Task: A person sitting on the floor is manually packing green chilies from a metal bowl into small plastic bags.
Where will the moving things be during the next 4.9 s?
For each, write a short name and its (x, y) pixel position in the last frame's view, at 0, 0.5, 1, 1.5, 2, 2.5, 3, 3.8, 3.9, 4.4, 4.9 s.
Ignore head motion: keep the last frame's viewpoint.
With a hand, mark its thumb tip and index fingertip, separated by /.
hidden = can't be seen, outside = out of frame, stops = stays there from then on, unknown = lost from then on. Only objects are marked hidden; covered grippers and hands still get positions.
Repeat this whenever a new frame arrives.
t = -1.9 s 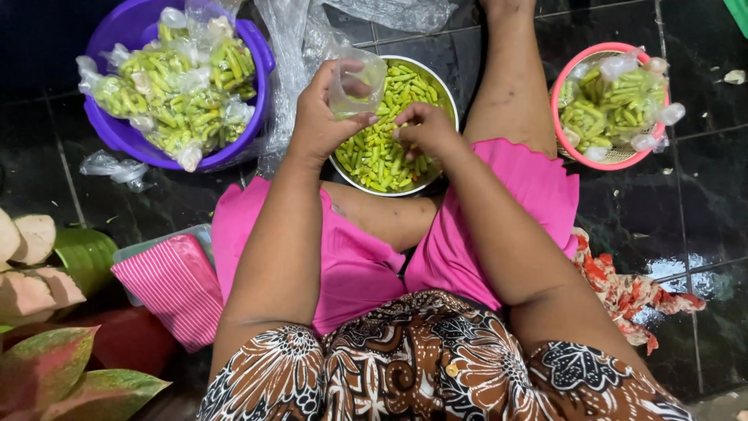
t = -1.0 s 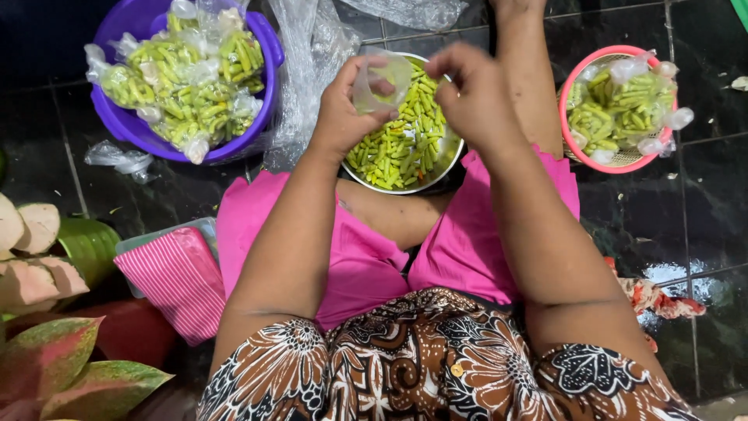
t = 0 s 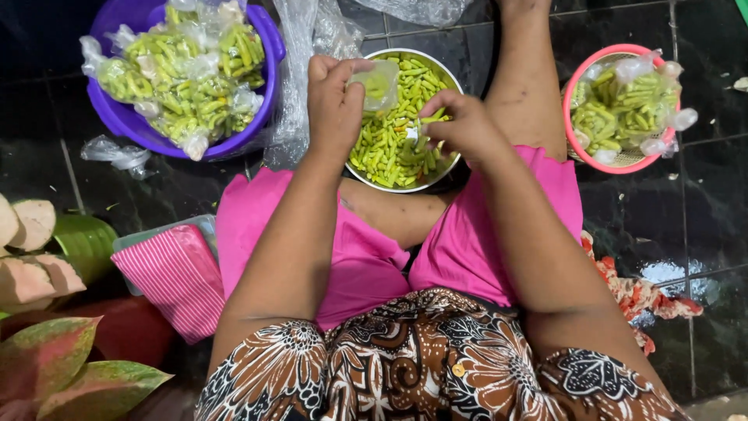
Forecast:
small clear plastic bag: (374, 87) (400, 100) (375, 84) (390, 93) (403, 105) (397, 103) (400, 108) (395, 96) (395, 96) (391, 95) (395, 103)
handful of green chilies: (434, 119) (414, 86) hidden hidden hidden hidden hidden hidden hidden hidden hidden
handful of green chilies: hidden hidden hidden hidden hidden (442, 116) (435, 89) hidden hidden hidden hidden
left hand: (353, 87)/(371, 70) (389, 92)/(388, 93) (356, 73)/(356, 72) (375, 91)/(372, 85) (389, 99)/(383, 100) (381, 94)/(376, 96) (385, 98)/(381, 98) (376, 87)/(373, 89) (376, 86)/(372, 88) (371, 87)/(367, 89) (374, 95)/(373, 88)
right hand: (428, 133)/(425, 119) (410, 104)/(409, 80) (404, 178)/(388, 132) (402, 166)/(390, 137) (406, 155)/(406, 130) (442, 133)/(438, 113) (421, 101)/(411, 88) (444, 122)/(423, 112) (410, 163)/(392, 152) (423, 148)/(408, 138) (411, 160)/(404, 132)

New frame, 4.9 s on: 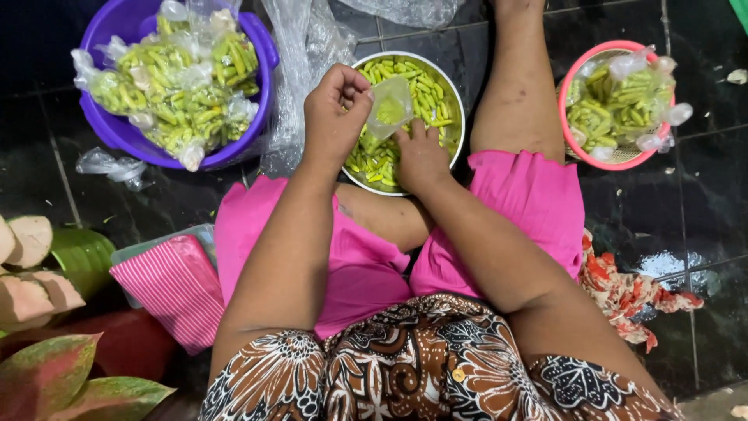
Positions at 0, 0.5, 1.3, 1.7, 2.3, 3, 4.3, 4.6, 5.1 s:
handful of green chilies: hidden (414, 131) (438, 103) (430, 108) hidden hidden hidden hidden hidden
handful of green chilies: hidden hidden hidden hidden hidden hidden (442, 94) (416, 97) hidden
left hand: (367, 98)/(366, 92) (367, 103)/(365, 101) (380, 101)/(379, 100) (379, 103)/(379, 101) (367, 94)/(364, 94) (368, 95)/(366, 94) stops
right hand: (406, 162)/(399, 133) (418, 148)/(414, 134) (430, 118)/(420, 102) (428, 120)/(408, 103) (406, 181)/(404, 151) (383, 185)/(397, 156) (431, 115)/(441, 87) (413, 111)/(410, 92) (438, 97)/(418, 70)

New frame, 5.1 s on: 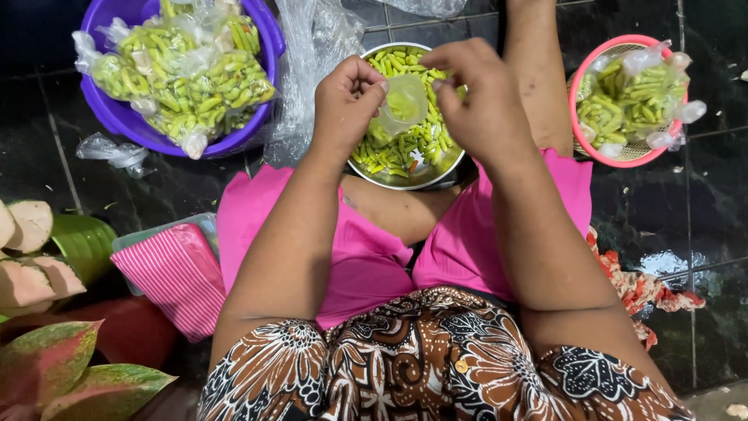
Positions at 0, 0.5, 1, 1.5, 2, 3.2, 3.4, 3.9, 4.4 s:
small clear plastic bag: (402, 103) (395, 102) (394, 105) (397, 103) (395, 105) (431, 148) (411, 146) (418, 117) (436, 138)
handful of green chilies: hidden hidden hidden (452, 89) (423, 87) hidden hidden hidden hidden
left hand: (381, 89)/(379, 88) (373, 85)/(371, 83) (374, 86)/(371, 85) (376, 87)/(374, 85) (380, 87)/(377, 85) (423, 171)/(439, 162) (416, 135)/(428, 142) (414, 146)/(420, 102) (436, 173)/(440, 170)
right hand: (447, 89)/(428, 60) (400, 165)/(414, 115) (410, 173)/(411, 155) (437, 106)/(454, 82) (415, 102)/(412, 82) (571, 31)/(551, 53) (677, 24)/(625, 13) (436, 82)/(431, 80) (472, 56)/(445, 69)

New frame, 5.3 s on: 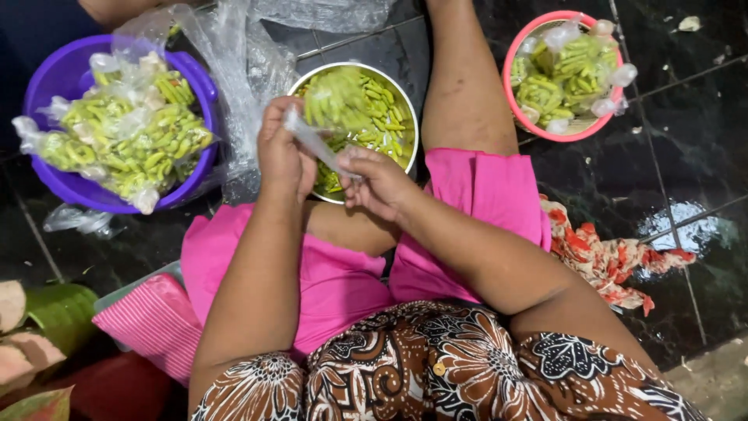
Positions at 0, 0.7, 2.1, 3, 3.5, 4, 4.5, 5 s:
small clear plastic bag: (333, 108) (341, 133) (362, 153) hidden hidden hidden hidden hidden
small clear plastic bag: (327, 12) (327, 12) (327, 12) (327, 12) outside (289, 9) (340, 64) (302, 101)
left hand: (294, 105)/(293, 108) (331, 118)/(330, 111) (351, 126)/(356, 128) (376, 164)/(368, 168) (358, 145)/(357, 149) (260, 80)/(282, 68) (271, 91)/(274, 92) (328, 117)/(311, 125)
right hand: (344, 160)/(341, 156) (330, 154)/(345, 139) (370, 131)/(362, 121) (498, 10)/outside (376, 28)/(383, 7) outside (428, 66)/(435, 36) (344, 136)/(354, 134)

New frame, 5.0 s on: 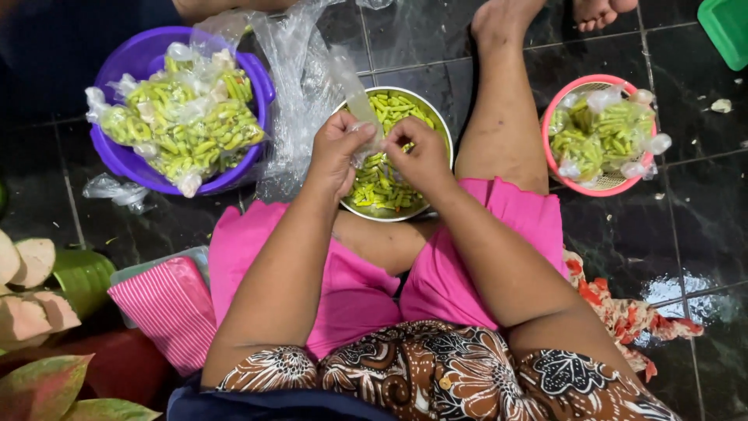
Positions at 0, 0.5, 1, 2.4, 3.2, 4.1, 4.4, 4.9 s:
small clear plastic bag: (359, 105) (366, 98) (365, 98) (399, 138) (382, 118) (362, 117) (349, 122) (366, 129)
left hand: (371, 125)/(352, 130) (388, 137)/(369, 137) (380, 137)/(364, 136) (386, 143)/(385, 142) (365, 130)/(353, 111) (337, 118)/(341, 112) (327, 121)/(325, 116) (349, 128)/(338, 119)
right hand: (381, 145)/(391, 144) (383, 144)/(387, 140) (414, 121)/(414, 119) (414, 123)/(413, 122) (388, 150)/(399, 152) unknown

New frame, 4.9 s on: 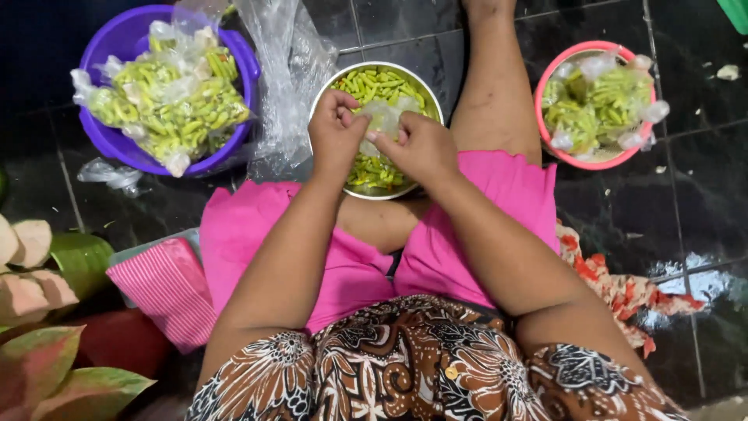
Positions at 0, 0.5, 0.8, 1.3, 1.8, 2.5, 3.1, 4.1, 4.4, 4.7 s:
small clear plastic bag: (383, 122) (384, 139) (394, 138) (333, 73) (345, 81) (364, 97) (378, 105) (392, 123) (393, 120) (397, 131)
handful of green chilies: hidden hidden hidden hidden hidden hidden (424, 125) (416, 121) (408, 114) hidden
left hand: (364, 119)/(354, 109) (378, 128)/(376, 119) (397, 184)/(393, 97) (355, 110)/(329, 62) (372, 114)/(345, 72) (379, 130)/(363, 90) (376, 137)/(373, 89) (392, 144)/(399, 102) (391, 145)/(396, 100) (401, 132)/(393, 116)
right hand: (378, 141)/(409, 148) (393, 147)/(407, 146) (414, 144)/(420, 142) (372, 162)/(362, 132) (367, 178)/(363, 139) (376, 180)/(373, 154) (424, 142)/(422, 118) (429, 120)/(406, 93) (426, 122)/(426, 122) (415, 124)/(417, 126)

